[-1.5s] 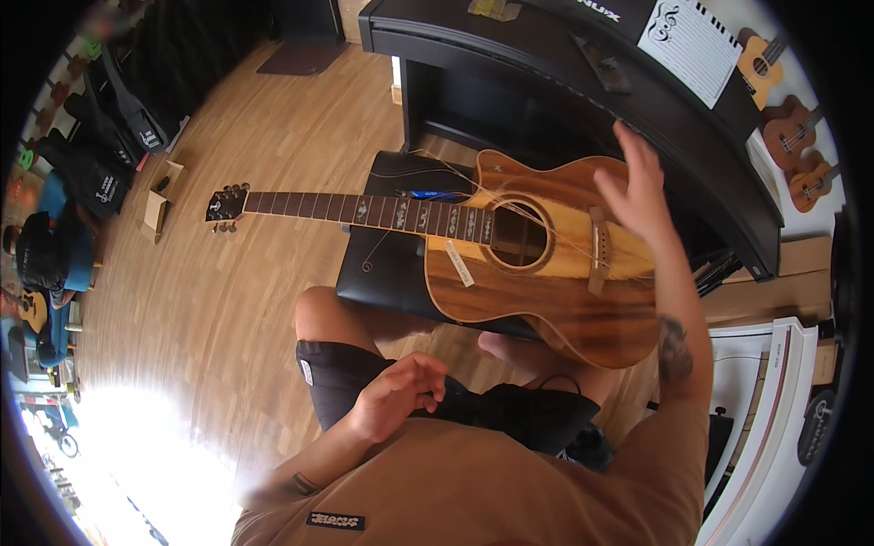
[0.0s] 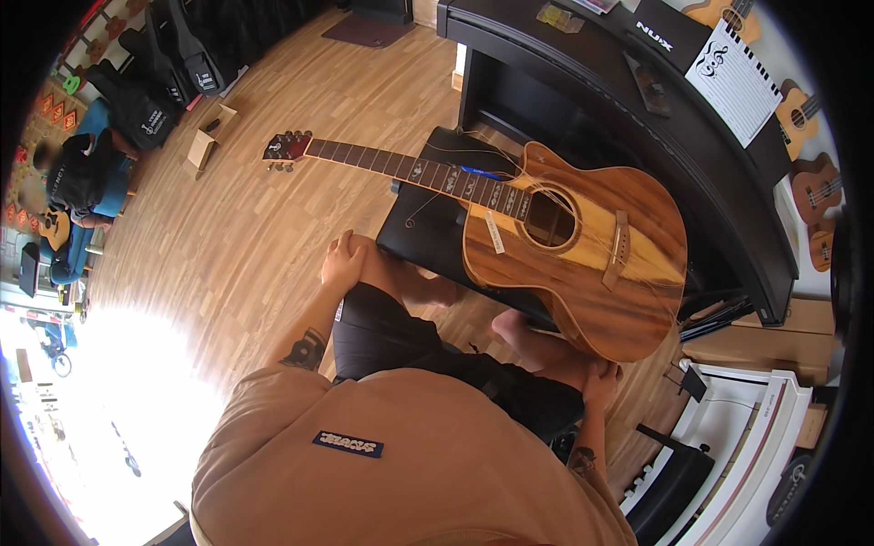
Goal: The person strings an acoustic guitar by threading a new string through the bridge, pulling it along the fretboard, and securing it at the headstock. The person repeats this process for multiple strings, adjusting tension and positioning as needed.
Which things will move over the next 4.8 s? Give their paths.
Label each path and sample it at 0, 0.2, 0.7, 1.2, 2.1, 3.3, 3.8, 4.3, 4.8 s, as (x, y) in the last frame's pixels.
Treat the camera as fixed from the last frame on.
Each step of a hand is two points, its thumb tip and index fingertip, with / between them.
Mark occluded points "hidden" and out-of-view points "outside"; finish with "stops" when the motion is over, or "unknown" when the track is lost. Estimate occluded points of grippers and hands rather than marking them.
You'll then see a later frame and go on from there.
bunch of bronze guitar strings: (549, 194) (549, 194) (549, 194) (549, 194) (549, 194) (549, 194) (528, 200) (561, 234) (567, 243)
left hand: (363, 246)/(349, 230) (364, 244)/(350, 230) (363, 246)/(348, 232) (377, 244)/(369, 225) (433, 217)/(443, 165) (436, 209)/(464, 187) (515, 178)/(528, 163) (560, 222)/(578, 214) (566, 235)/(585, 234)
right hand: (593, 364)/(617, 357) (593, 363)/(617, 357) (593, 364)/(617, 358) (557, 371)/(558, 357) (512, 315)/(519, 263) (519, 308)/(508, 240) (525, 264)/(532, 242) (594, 270)/(608, 248) (586, 263)/(587, 238)

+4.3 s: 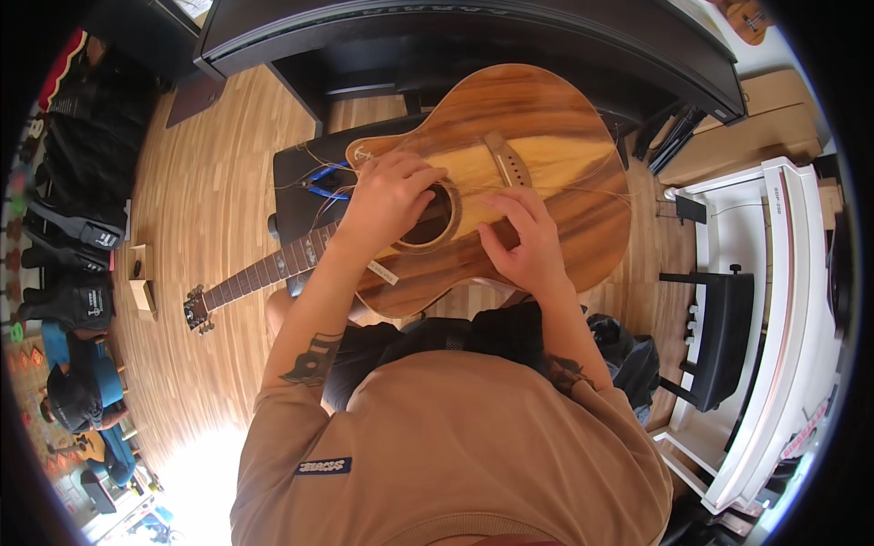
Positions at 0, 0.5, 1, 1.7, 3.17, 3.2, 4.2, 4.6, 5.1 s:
bunch of bronze guitar strings: (451, 186) (457, 198) (445, 210) (390, 222) (331, 326) (332, 327) (352, 337) stops
left hand: (427, 195)/(439, 175) (433, 215)/(451, 202) (397, 222)/(406, 209) (251, 294)/(249, 277) (278, 326)/(291, 301) (279, 328)/(289, 302) (308, 343)/(294, 319) (301, 342)/(289, 321) (295, 333)/(283, 310)
right hand: (489, 226)/(488, 199) (478, 223)/(461, 199) (489, 221)/(478, 210) (517, 225)/(508, 214) (334, 390)/(329, 390) (334, 391)/(329, 391) (339, 400)/(329, 398) stops

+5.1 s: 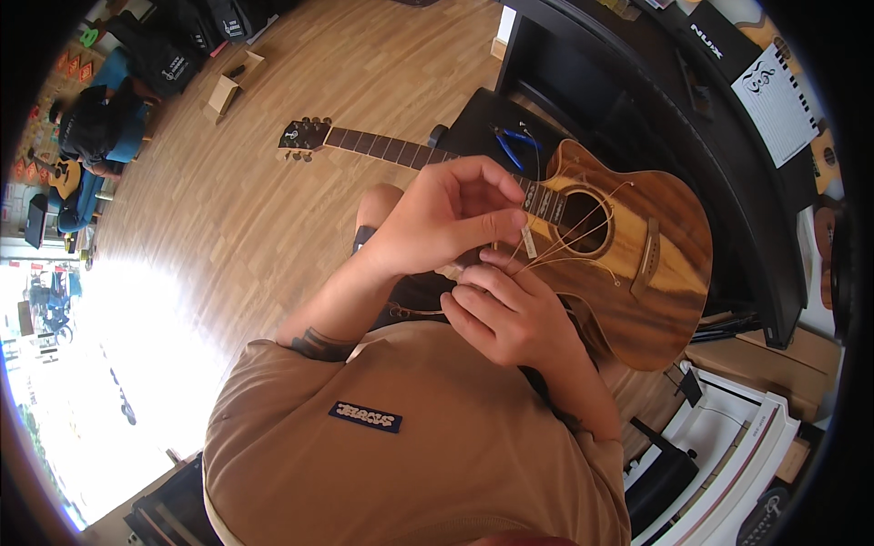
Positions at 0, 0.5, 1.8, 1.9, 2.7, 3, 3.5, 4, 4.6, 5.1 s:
bunch of bronze guitar strings: (519, 266) (521, 271) (515, 288) (517, 287) (530, 297) (529, 301) (529, 299) (529, 304) (528, 303) (538, 298)
left hand: (514, 221)/(516, 197) (521, 196)/(541, 172) (506, 167)/(526, 148) (505, 171)/(521, 147) (505, 173)/(508, 138) (494, 169)/(506, 138) (501, 179)/(511, 150) (507, 184)/(505, 149) (513, 193)/(468, 157) (499, 176)/(518, 162)
right hand: (464, 307)/(462, 298) (464, 309)/(462, 302) (460, 332)/(454, 317) (459, 333)/(455, 318) (464, 333)/(457, 320) (467, 336)/(459, 323) (468, 335)/(461, 327) (470, 331)/(462, 323) (470, 330)/(464, 322) (467, 322)/(463, 319)

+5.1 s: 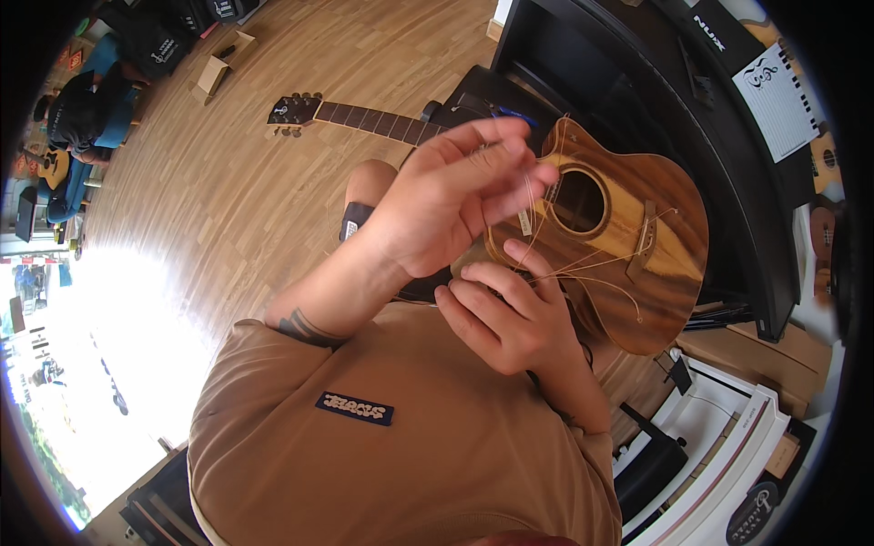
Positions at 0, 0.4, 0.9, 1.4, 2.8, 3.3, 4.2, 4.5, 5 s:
bunch of bronze guitar strings: (538, 272) (545, 265) (557, 259) (537, 209) (385, 160) (304, 194) (381, 263) (407, 258) (422, 273)
left hand: (498, 142)/(519, 129) (542, 209)/(561, 207) (548, 246)/(561, 263) (518, 188)/(536, 210) (168, 40)/(172, 13) (77, 148)/(70, 134) (193, 79)/(195, 69) (198, 78)/(205, 71) (377, 103)/(379, 95)
right hand: (461, 297)/(458, 294) (464, 301)/(458, 293) (479, 313)/(464, 297) (522, 225)/(537, 221) (681, 262)/(680, 263) (702, 258)/(700, 254) (715, 263)/(718, 250) (760, 301)/(765, 289) (646, 224)/(640, 199)

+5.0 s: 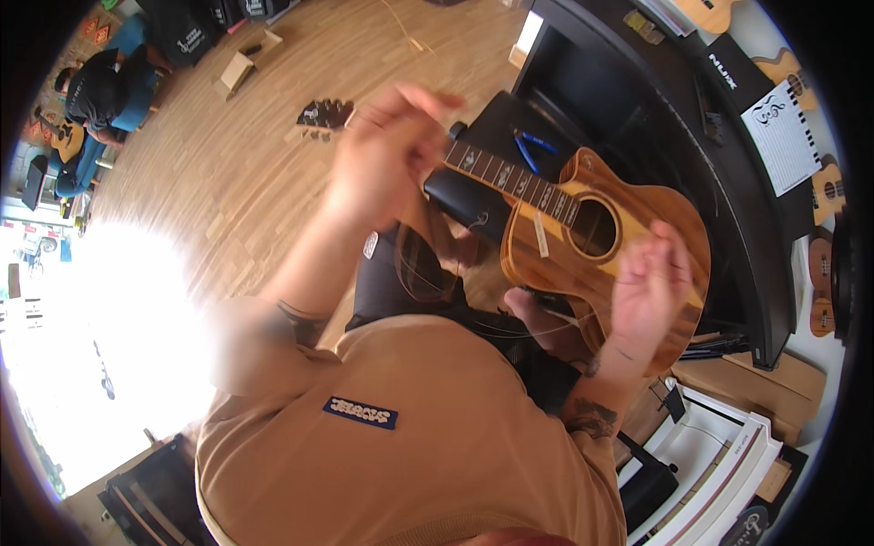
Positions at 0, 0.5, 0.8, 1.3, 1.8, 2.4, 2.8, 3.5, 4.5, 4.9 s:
bunch of bronze guitar strings: (457, 280) (520, 195) (451, 245) (440, 237) (458, 193) (534, 210) (551, 213) (567, 239) (555, 224) (551, 233)
left hand: (429, 117)/(434, 109) (528, 144)/(553, 156) (238, 17)/(259, 6) (241, 70)/(272, 61) (181, 152)/(220, 67) (520, 212)/(528, 192) (533, 213)/(541, 194) (545, 240)/(554, 234) (546, 212)/(552, 190) (539, 226)/(560, 199)
right hand: (658, 248)/(655, 225) (532, 203)/(550, 179) (534, 261)/(524, 265) (587, 200)/(561, 220) (614, 145)/(606, 159) (629, 167)/(600, 156) (571, 210)/(588, 180) (601, 213)/(602, 210) (555, 246)/(562, 222) (552, 255)/(559, 223)

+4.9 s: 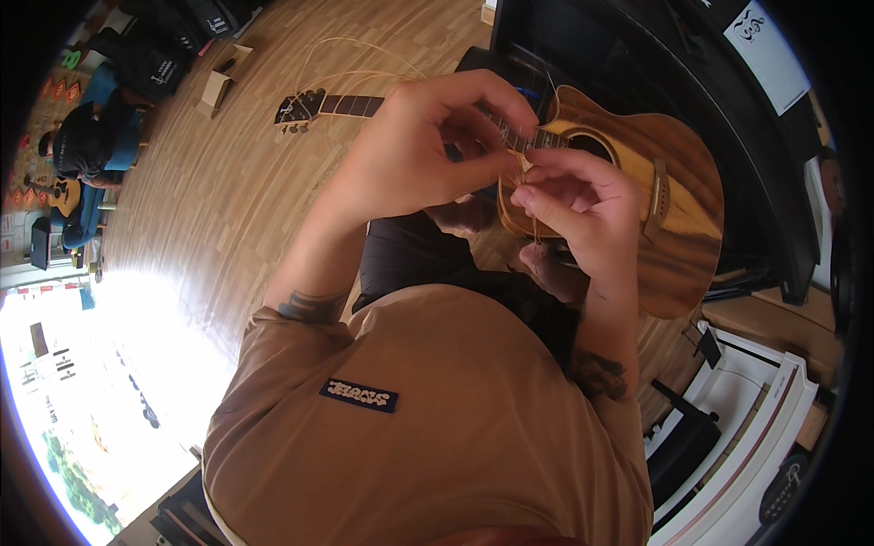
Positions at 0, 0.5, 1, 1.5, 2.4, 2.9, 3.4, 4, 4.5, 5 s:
bunch of bronze guitar strings: (520, 167) (525, 157) (543, 164) (547, 158) (528, 160) (525, 149) (520, 144) (496, 141) (499, 155) (497, 156)
left hand: (503, 160)/(519, 127) (510, 153)/(480, 108) (487, 149)/(479, 139) (536, 173)/(531, 139) (516, 187)/(517, 160) (515, 170)/(511, 151) (504, 164)/(508, 144) (486, 161)/(488, 141) (490, 163)/(474, 125) (486, 157)/(480, 128)
right hand: (528, 191)/(530, 155) (535, 165)/(536, 159) (590, 139)/(582, 137) (563, 148)/(559, 141) (530, 178)/(530, 153) (531, 166)/(543, 127) (527, 149)/(540, 110) (507, 161)/(533, 104) (490, 182)/(522, 118) (516, 176)/(533, 132)

